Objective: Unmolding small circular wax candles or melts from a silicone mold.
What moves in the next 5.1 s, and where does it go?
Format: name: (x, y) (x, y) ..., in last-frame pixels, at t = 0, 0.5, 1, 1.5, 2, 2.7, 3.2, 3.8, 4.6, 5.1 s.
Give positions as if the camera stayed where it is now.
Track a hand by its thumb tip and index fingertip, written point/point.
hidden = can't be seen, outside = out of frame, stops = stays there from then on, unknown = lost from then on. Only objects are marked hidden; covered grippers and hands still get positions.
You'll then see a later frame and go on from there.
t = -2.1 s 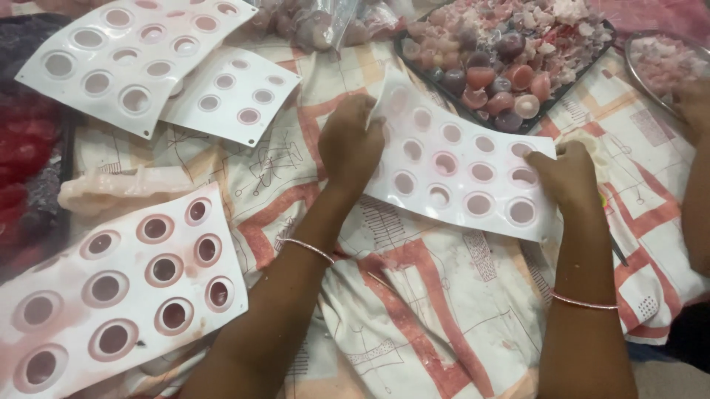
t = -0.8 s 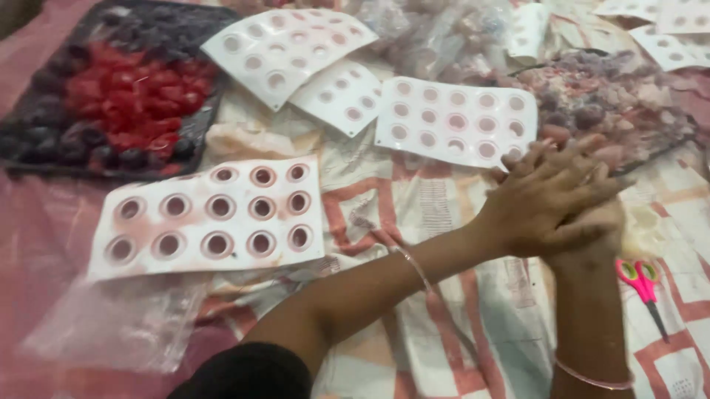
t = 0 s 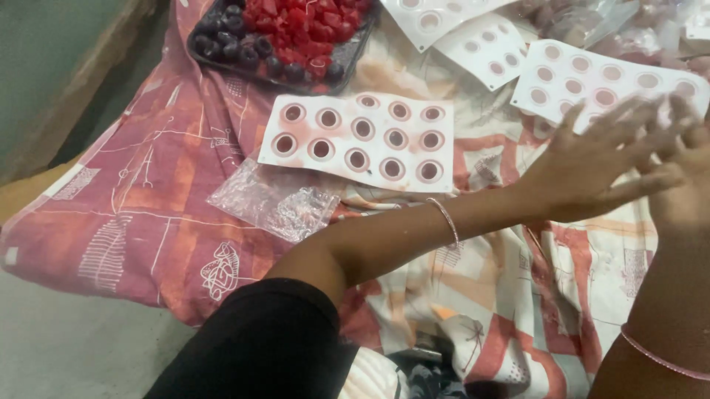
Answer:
stained silicone mold with dark red cavities: (362, 135) (362, 135) (362, 135) (368, 152) (651, 246) (633, 235) (633, 235) (633, 235) (633, 235) (632, 253)
left hand: (663, 164)/(661, 101) (643, 227)/(675, 145) (283, 68)/(261, 84) (293, 104)/(282, 117) (576, 209)/(543, 208) (417, 277)/(428, 268) (349, 316)/(345, 312) (406, 250)/(398, 245) (422, 258)/(415, 241) (565, 197)/(541, 169)
right hand: outside/(672, 105) (594, 167)/(559, 125) (461, 150)/(470, 137) (455, 136)/(459, 144) outside (521, 287)/(519, 274) (514, 277)/(520, 281) (529, 267)/(533, 272) (515, 300)/(519, 306) (655, 373)/(665, 355)

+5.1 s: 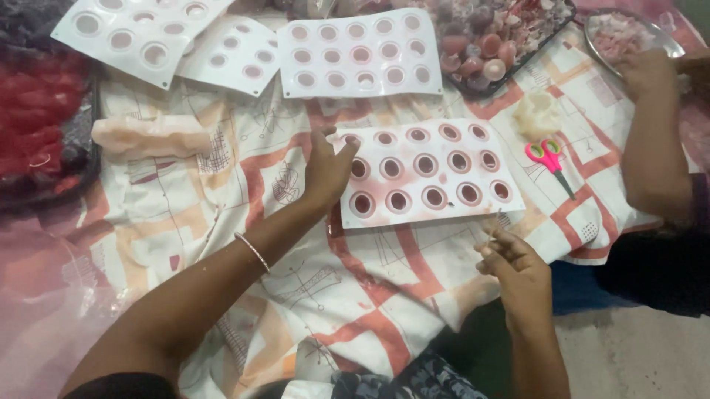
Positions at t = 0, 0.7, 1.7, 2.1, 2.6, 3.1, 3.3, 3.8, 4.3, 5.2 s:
stained silicone mold with dark red cavities: (426, 170) (414, 163) (407, 159) (409, 158) (414, 156) stops
wooden toothpick: (493, 225) (411, 183) (395, 199) (391, 198) (387, 190) (386, 189) (386, 189) (387, 190) (387, 195) hidden
left hand: (363, 148)/(337, 130) (341, 168)/(336, 152) (338, 162)/(342, 157) (338, 161)/(343, 157) (338, 161)/(344, 159) (340, 166)/(346, 162) stops
right hand: (487, 251)/(488, 233) (404, 189)/(407, 184) (405, 207)/(403, 198) (398, 205)/(397, 194) (391, 193)/(388, 187) (388, 190)/(384, 183) (387, 188)/(384, 180) (389, 192)/(389, 184) (388, 197)/(388, 190) (389, 203)/(387, 192)

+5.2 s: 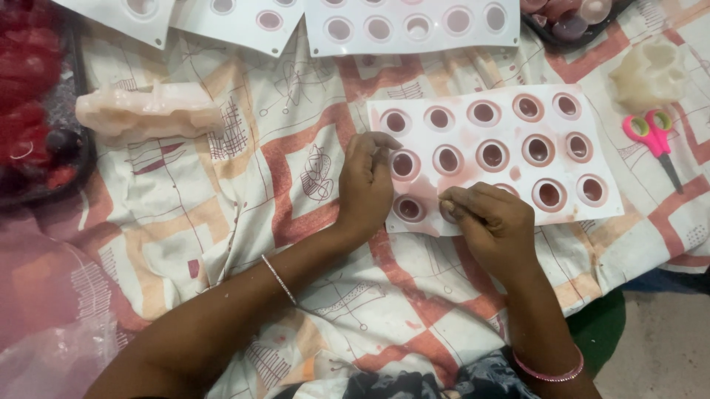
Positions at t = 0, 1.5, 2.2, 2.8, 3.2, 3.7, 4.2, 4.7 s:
stained silicone mold with dark red cavities: (493, 157) (488, 179) (492, 163) (493, 157) (493, 156) (496, 158) (490, 155) (488, 158)
wooden toothpick: hidden (529, 177) (493, 224) (402, 204) (451, 207) (509, 211) hidden hidden
left hand: (385, 150)/(393, 147) (382, 158)/(396, 162) (386, 151)/(399, 154) stops
right hand: (448, 206)/(446, 191) (548, 190)/(545, 188) (482, 260)/(475, 231) (419, 218)/(415, 207) (425, 207)/(410, 197) (520, 219)/(515, 209) (441, 231)/(430, 214) (429, 226)/(422, 213)

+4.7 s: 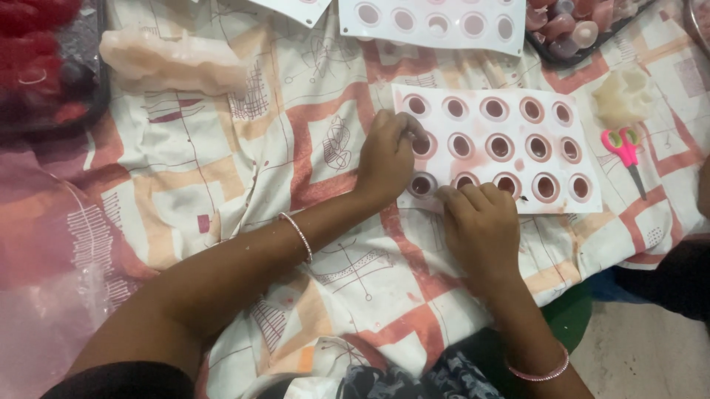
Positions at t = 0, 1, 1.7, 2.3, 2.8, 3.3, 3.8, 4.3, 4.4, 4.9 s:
wooden toothpick: hidden hidden (433, 188) (448, 195) (449, 176) (450, 158) (452, 155) stops
left hand: (406, 136)/(418, 138) (406, 138)/(418, 139) (408, 138)/(419, 141) (404, 128)/(412, 119) (408, 129)/(413, 116) (405, 131)/(412, 128) (432, 152)/(421, 133) (442, 166)/(424, 132) stops
right hand: (442, 206)/(438, 192) (439, 215)/(437, 207) (440, 199)/(446, 197) (455, 207)/(457, 199) (479, 169)/(472, 154) (470, 164)/(466, 155) (471, 166)/(466, 154) (467, 165)/(466, 158) (469, 165)/(467, 157) (469, 161)/(469, 152)

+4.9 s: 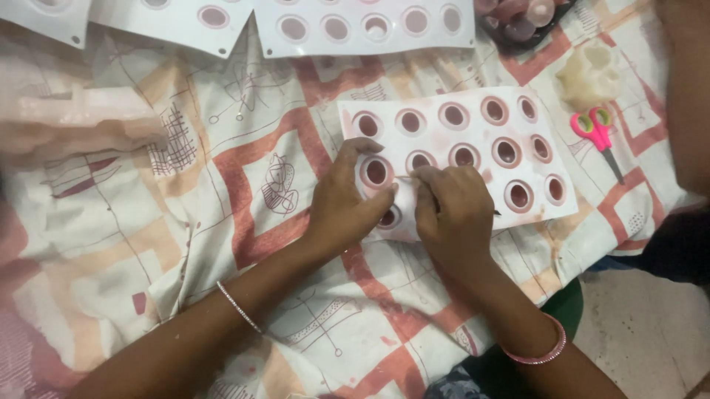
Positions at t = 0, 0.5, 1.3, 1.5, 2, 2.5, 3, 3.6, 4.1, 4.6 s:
stained silicone mold with dark red cavities: (461, 160) (453, 148) (456, 148) (459, 150) (462, 159) (464, 165) (463, 170) (472, 182) (467, 182) (471, 187)
wooden toothpick: (404, 177) (400, 171) (402, 172) (403, 171) (392, 169) (380, 168) (499, 176) (587, 242) (506, 224) (459, 213)
thin pale pink wax ring: (376, 172) (376, 172) (374, 167) (374, 168) (378, 171) (377, 174) (368, 173) (346, 158) (354, 164) (356, 171)
left hand: (391, 188)/(371, 147) (386, 185)/(370, 143) (385, 185)/(371, 140) (387, 189)/(370, 141) (389, 190)/(364, 135) (393, 191)/(362, 126) (395, 182)/(370, 154) (322, 145)/(357, 158) (335, 154)/(362, 172) (339, 163)/(366, 177)
right hand: (419, 183)/(418, 174) (416, 178)/(413, 166) (423, 187)/(416, 168) (422, 184)/(418, 168) (412, 166)/(405, 155) (412, 176)/(399, 159) (516, 191)/(511, 178) (588, 252)/(576, 248) (523, 238)/(522, 224) (471, 230)/(474, 220)

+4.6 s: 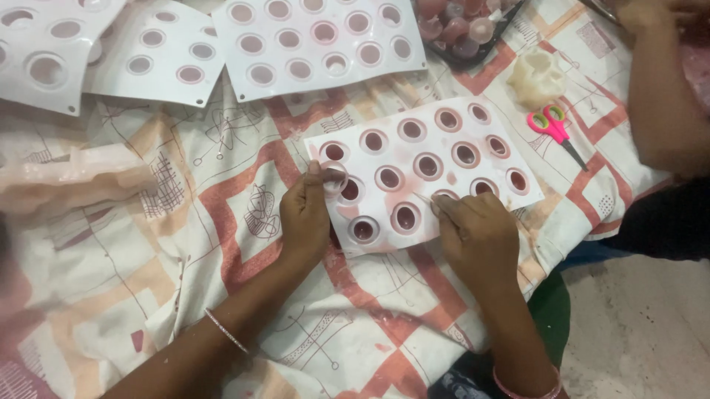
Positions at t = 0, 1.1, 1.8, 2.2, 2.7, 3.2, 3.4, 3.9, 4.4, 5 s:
wooden toothpick: (424, 197) (426, 191) (425, 189) (427, 173) (435, 137) (443, 102) (446, 87) (467, 138) (488, 189) (402, 180)
thin pale pink wax ring: (333, 177) (333, 176) (335, 177) (337, 178) (340, 182) (344, 183) (316, 180) hidden hidden hidden
left hand: (313, 169)/(341, 180) (315, 169)/(342, 178) (317, 167)/(342, 180) (317, 168)/(344, 181) (322, 169)/(346, 183) (329, 162)/(343, 184) (309, 153)/(317, 194) (455, 6)/outside (401, 179)/(398, 125) (377, 243)/(345, 153)
right hand: (437, 211)/(437, 201) (438, 202)/(437, 190) (441, 199)/(437, 189) (441, 185)/(440, 174) (380, 176)/(378, 165) (380, 187)/(379, 183) (451, 99)/(454, 95) (611, 87)/(603, 79) (503, 195)/(501, 176) (418, 183)/(414, 178)

